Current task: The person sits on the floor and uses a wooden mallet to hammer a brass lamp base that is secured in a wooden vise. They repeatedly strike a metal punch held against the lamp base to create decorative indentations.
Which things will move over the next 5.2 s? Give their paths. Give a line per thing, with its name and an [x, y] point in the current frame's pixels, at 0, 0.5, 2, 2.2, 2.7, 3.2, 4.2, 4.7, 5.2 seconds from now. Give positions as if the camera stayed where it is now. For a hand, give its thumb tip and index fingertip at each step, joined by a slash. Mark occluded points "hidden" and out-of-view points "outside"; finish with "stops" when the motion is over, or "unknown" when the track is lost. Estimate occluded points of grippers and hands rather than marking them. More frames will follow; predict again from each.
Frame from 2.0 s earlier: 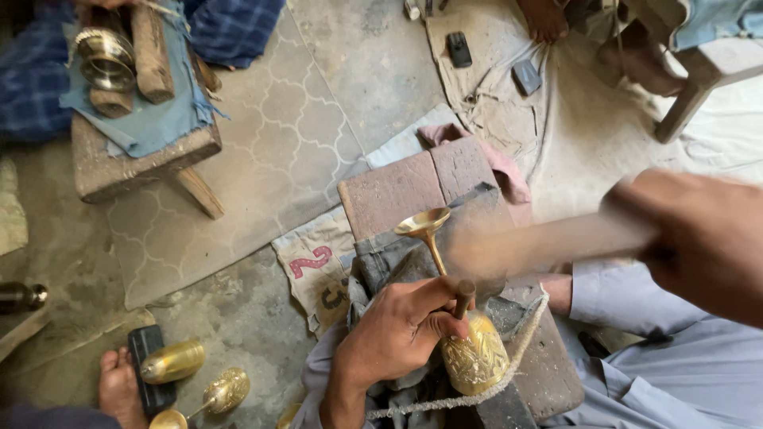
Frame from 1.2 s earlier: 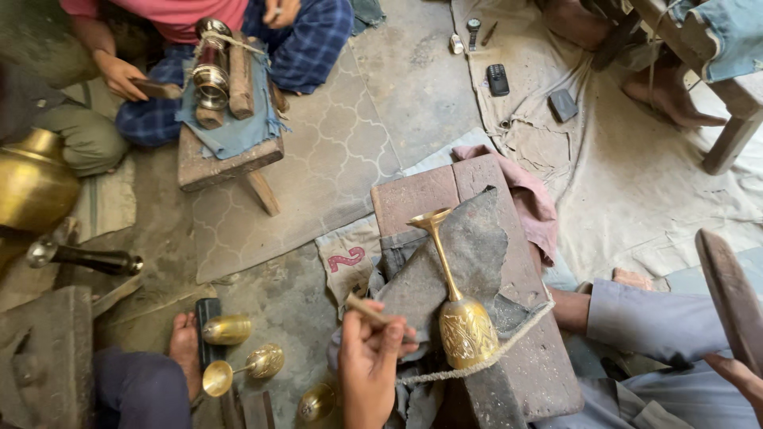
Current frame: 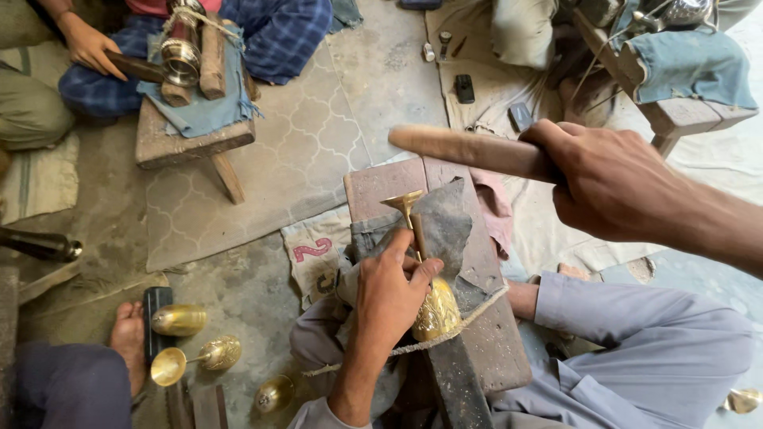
flat wooden mallet stick: [531, 161] [547, 163] [529, 148] [529, 167] [572, 171] [579, 193] [546, 145] [483, 173] [466, 173]
small metal punch: [420, 242] [421, 244] [421, 250] [419, 254] [437, 270] [434, 270] [419, 256] [405, 260] [397, 260]
left hand: [440, 264]/[418, 246] [441, 264]/[419, 251] [442, 265]/[421, 259] [441, 267]/[423, 263] [450, 282]/[436, 258] [452, 283]/[436, 264] [433, 276]/[423, 265] [428, 278]/[413, 274] [422, 275]/[408, 269]
right hand: [563, 174]/[544, 168] [567, 171]/[543, 149] [566, 166]/[553, 148] [560, 178]/[533, 155] [578, 202]/[563, 143] [592, 216]/[565, 182] [544, 198]/[544, 149] [498, 183]/[490, 181] [484, 174]/[465, 170]

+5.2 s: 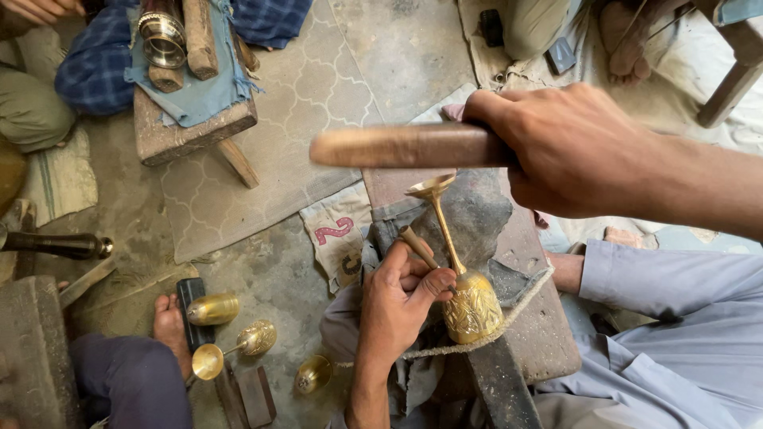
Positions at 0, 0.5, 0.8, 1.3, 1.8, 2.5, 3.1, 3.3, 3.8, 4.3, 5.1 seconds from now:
flat wooden mallet stick: [501, 145] [492, 139] [544, 148] [506, 154] [522, 145] [580, 163] [602, 194] [653, 257] [585, 317] [571, 319] [553, 322]
small metal punch: [421, 250] [420, 249] [421, 250] [421, 250] [420, 251] [423, 256] [442, 257] [428, 272] [386, 357] [413, 329] [370, 293]
engraved brass goblet-shaped lamp base: [466, 286] [466, 286] [466, 286] [466, 286] [466, 286] [466, 286] [466, 286] [466, 286] [466, 286] [459, 290] [451, 305]
left hand: [450, 268]/[434, 258] [448, 266]/[431, 254] [450, 266]/[432, 256] [449, 267]/[430, 254] [450, 266]/[432, 260] [448, 263]/[432, 256] [468, 275]/[446, 271] [449, 285]/[432, 273] [409, 355]/[391, 344] [435, 335]/[413, 315] [396, 289]/[373, 291]
right hand: [524, 147]/[500, 142] [521, 145]/[485, 134] [531, 146]/[521, 136] [527, 151]/[520, 153] [525, 140]/[512, 137] [552, 161]/[536, 150] [600, 215]/[598, 191] [659, 274]/[657, 242] [626, 304]/[622, 283] [435, 283]/[456, 244] [550, 353]/[562, 318]

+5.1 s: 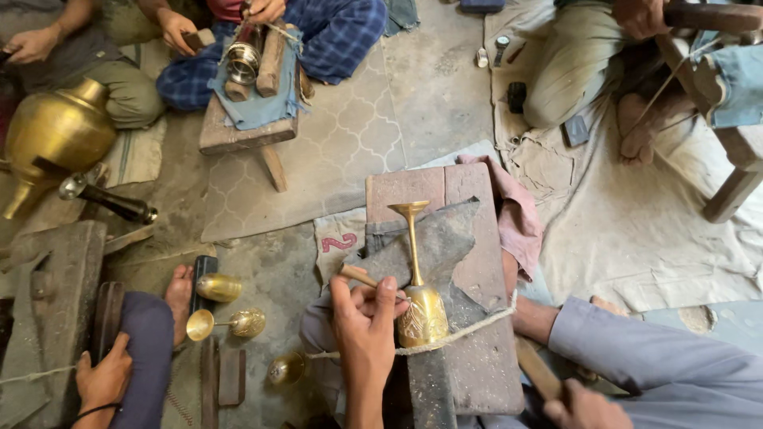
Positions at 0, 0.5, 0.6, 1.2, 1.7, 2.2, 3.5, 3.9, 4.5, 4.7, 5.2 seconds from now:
flat wooden mallet stick: [548, 384] [651, 350] [659, 330] [450, 162] [504, 146] [506, 165] [577, 206] [599, 217] [617, 245] [609, 250] [623, 280]
small metal punch: [366, 280] [382, 268] [386, 266] [402, 257] [412, 259] [418, 251] [430, 269] [439, 274] [444, 275] [450, 277] [459, 280]
left hand: [387, 280]/[370, 280] [400, 268]/[388, 267] [404, 268]/[392, 267] [421, 257]/[409, 262] [430, 259]/[416, 259] [438, 259]/[425, 264] [446, 273]/[432, 264] [452, 279]/[437, 269] [461, 282]/[443, 279] [467, 285]/[444, 278] [464, 294]/[454, 276]
right hand: [538, 413]/[559, 383] [623, 413]/[626, 379] [627, 385]/[622, 342] [468, 169]/[438, 151] [478, 162]/[458, 151] [516, 166]/[485, 158] [591, 210]/[553, 182] [616, 233]/[566, 186] [630, 256]/[582, 215] [623, 258]/[584, 220] [617, 295]/[612, 244]

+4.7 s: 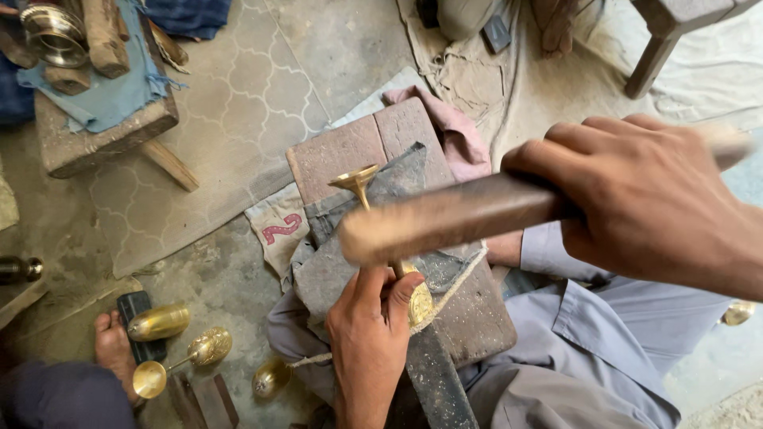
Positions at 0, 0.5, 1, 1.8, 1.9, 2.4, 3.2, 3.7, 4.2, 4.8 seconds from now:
flat wooden mallet stick: [548, 194] [565, 217] [570, 173] [432, 163] [413, 154] [487, 126] [561, 220] [559, 193] [530, 173] [452, 146]
small metal punch: [398, 271] [409, 268] [335, 282] [352, 278] [352, 277] [375, 264] [415, 257] [364, 251] [389, 244] [362, 253]
left hand: [418, 276]/[392, 273] [417, 282]/[402, 264] [362, 277]/[339, 278] [378, 274]/[354, 276] [381, 273]/[357, 273] [405, 273]/[380, 268] [425, 270]/[404, 244] [385, 265]/[368, 253] [411, 267]/[388, 250] [390, 260]/[369, 266]
right hand: [563, 199]/[517, 167] [563, 233]/[548, 182] [581, 187]/[551, 140] [446, 145]/[419, 125] [459, 153]/[424, 128] [523, 155]/[488, 130] [584, 225]/[563, 195] [561, 216]/[548, 164] [547, 181]/[520, 155] [494, 163]/[477, 139]

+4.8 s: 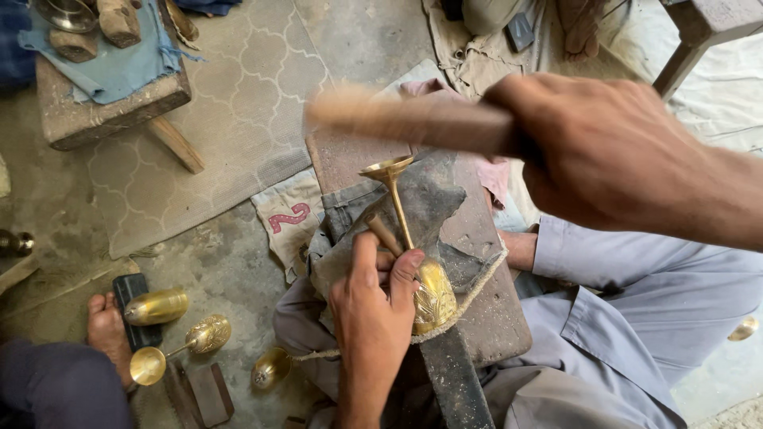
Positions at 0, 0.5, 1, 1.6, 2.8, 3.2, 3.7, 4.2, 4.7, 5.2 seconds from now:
flat wooden mallet stick: [489, 129] [503, 148] [532, 147] [480, 109] [597, 242] [522, 164] [571, 189] [594, 267] [570, 237] [558, 187]
small metal punch: [387, 238] [370, 262] [377, 254] [382, 245] [380, 237] [385, 250] [399, 251] [470, 244] [454, 241] [414, 258]
left hand: [418, 248]/[393, 253] [402, 255]/[383, 274] [410, 255]/[385, 273] [420, 248]/[388, 262] [418, 245]/[399, 239] [420, 255]/[391, 274] [416, 248]/[388, 261] [471, 267]/[469, 229] [464, 270]/[453, 233] [442, 266]/[409, 264]
right hand: [534, 149]/[517, 122] [479, 166]/[447, 128] [502, 164]/[503, 121] [538, 150]/[509, 101] [584, 269]/[588, 224] [542, 190]/[535, 132] [555, 220]/[552, 179] [594, 288]/[601, 250] [574, 255]/[571, 215] [549, 189]/[533, 167]

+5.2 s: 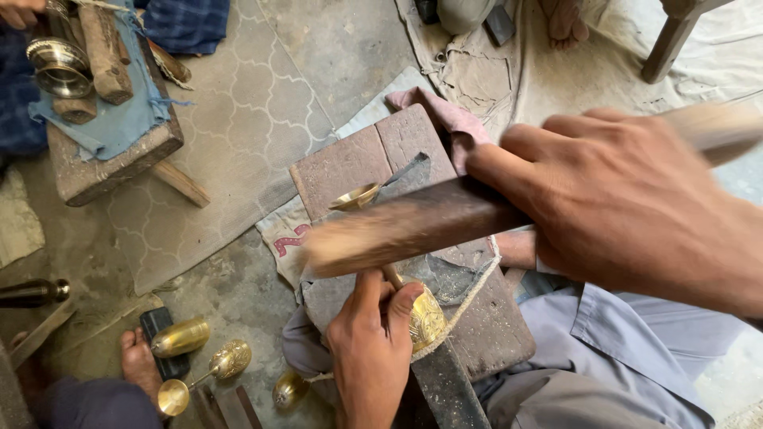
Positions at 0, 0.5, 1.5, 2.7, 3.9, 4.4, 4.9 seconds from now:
flat wooden mallet stick: [531, 194] [519, 219] [575, 273] [567, 208] [467, 228] [478, 153] [544, 171]
small metal punch: [392, 278] [415, 275] [461, 269] [349, 303] hidden [382, 273] [419, 242]
left hand: [418, 285]/[389, 284] [404, 291]/[389, 293] [432, 273]/[452, 265] [381, 297]/[361, 293] [391, 296]/[373, 298] [410, 276]/[386, 288] [435, 268]/[410, 250]
right hand: [521, 198]/[504, 176] [508, 228]/[487, 177] [575, 289]/[574, 251] [577, 222]/[552, 171] [478, 200]/[455, 169] [508, 167]/[486, 130] [558, 205]/[538, 172]

